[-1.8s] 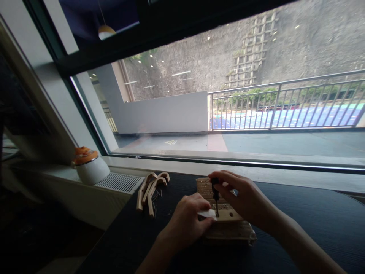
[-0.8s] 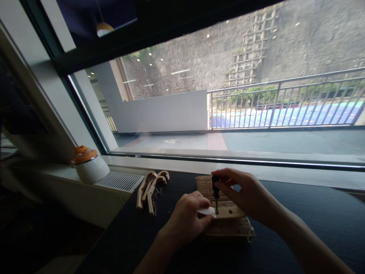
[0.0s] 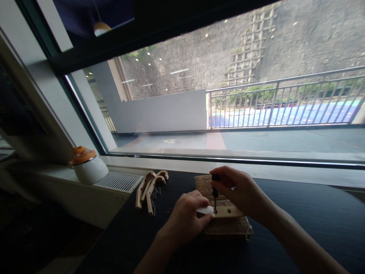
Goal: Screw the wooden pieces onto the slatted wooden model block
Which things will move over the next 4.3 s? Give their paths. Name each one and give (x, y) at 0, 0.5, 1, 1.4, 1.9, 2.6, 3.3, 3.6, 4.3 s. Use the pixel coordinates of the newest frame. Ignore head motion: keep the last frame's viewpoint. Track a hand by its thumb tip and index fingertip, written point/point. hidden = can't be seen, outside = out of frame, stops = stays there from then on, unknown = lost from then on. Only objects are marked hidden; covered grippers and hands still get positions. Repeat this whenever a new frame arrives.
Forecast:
left hand: (213, 215)/(212, 211) (212, 216)/(212, 212) (213, 215)/(212, 211) (211, 217)/(213, 201) (210, 216)/(210, 201) (211, 216)/(210, 204) (211, 219)/(211, 207) (210, 221)/(208, 197) (212, 221)/(211, 202)
right hand: (213, 182)/(210, 176) (214, 183)/(205, 174) (214, 183)/(211, 177) (216, 184)/(205, 175) (216, 183)/(204, 173) (213, 183)/(210, 178) (209, 193)/(205, 191) (213, 194)/(208, 193) (211, 187)/(205, 182)

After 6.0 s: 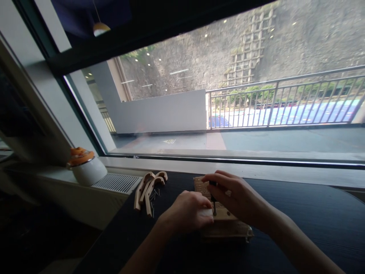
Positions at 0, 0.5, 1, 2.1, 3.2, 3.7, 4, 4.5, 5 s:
right hand: (211, 187)/(201, 182) (208, 185)/(200, 179) (209, 184)/(204, 180) (211, 185)/(201, 180) (210, 188)/(204, 182) (212, 186)/(206, 184) (211, 184)/(207, 185) (205, 194)/(201, 195) (209, 190)/(199, 181)

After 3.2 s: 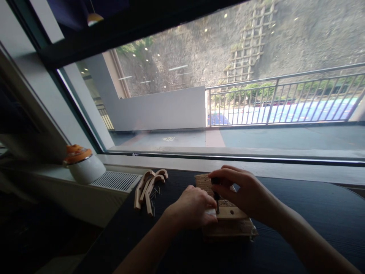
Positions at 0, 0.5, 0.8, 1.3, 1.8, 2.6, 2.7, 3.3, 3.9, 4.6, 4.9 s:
right hand: (214, 186)/(208, 181) (216, 184)/(210, 183) (215, 183)/(211, 184) (209, 193)/(205, 194) (214, 188)/(202, 179) (215, 182)/(211, 175) (216, 181)/(213, 176) (215, 187)/(207, 182) (217, 185)/(208, 179) (219, 179)/(213, 177) (218, 180)/(213, 180)

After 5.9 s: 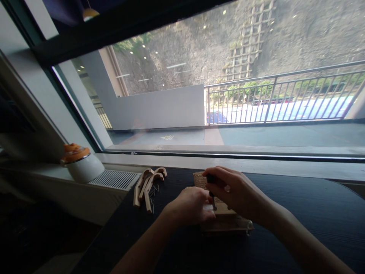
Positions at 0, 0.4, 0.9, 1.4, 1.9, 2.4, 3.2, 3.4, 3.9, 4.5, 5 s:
right hand: (210, 185)/(202, 176) (212, 182)/(201, 173) (213, 180)/(201, 172) (213, 179)/(205, 171) (212, 180)/(209, 173) (211, 180)/(208, 173) (211, 182)/(212, 178) (213, 180)/(205, 174) stops

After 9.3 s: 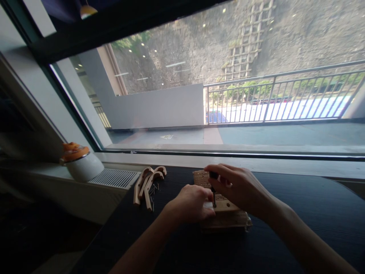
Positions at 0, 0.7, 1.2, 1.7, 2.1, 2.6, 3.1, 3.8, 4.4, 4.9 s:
right hand: (213, 178)/(203, 170) (212, 179)/(205, 169) (211, 181)/(203, 170) (210, 180)/(212, 176) (214, 178)/(202, 170) (215, 178)/(203, 173) (212, 180)/(211, 176) (214, 178)/(207, 173) (213, 176)/(210, 174) (212, 175)/(206, 171)

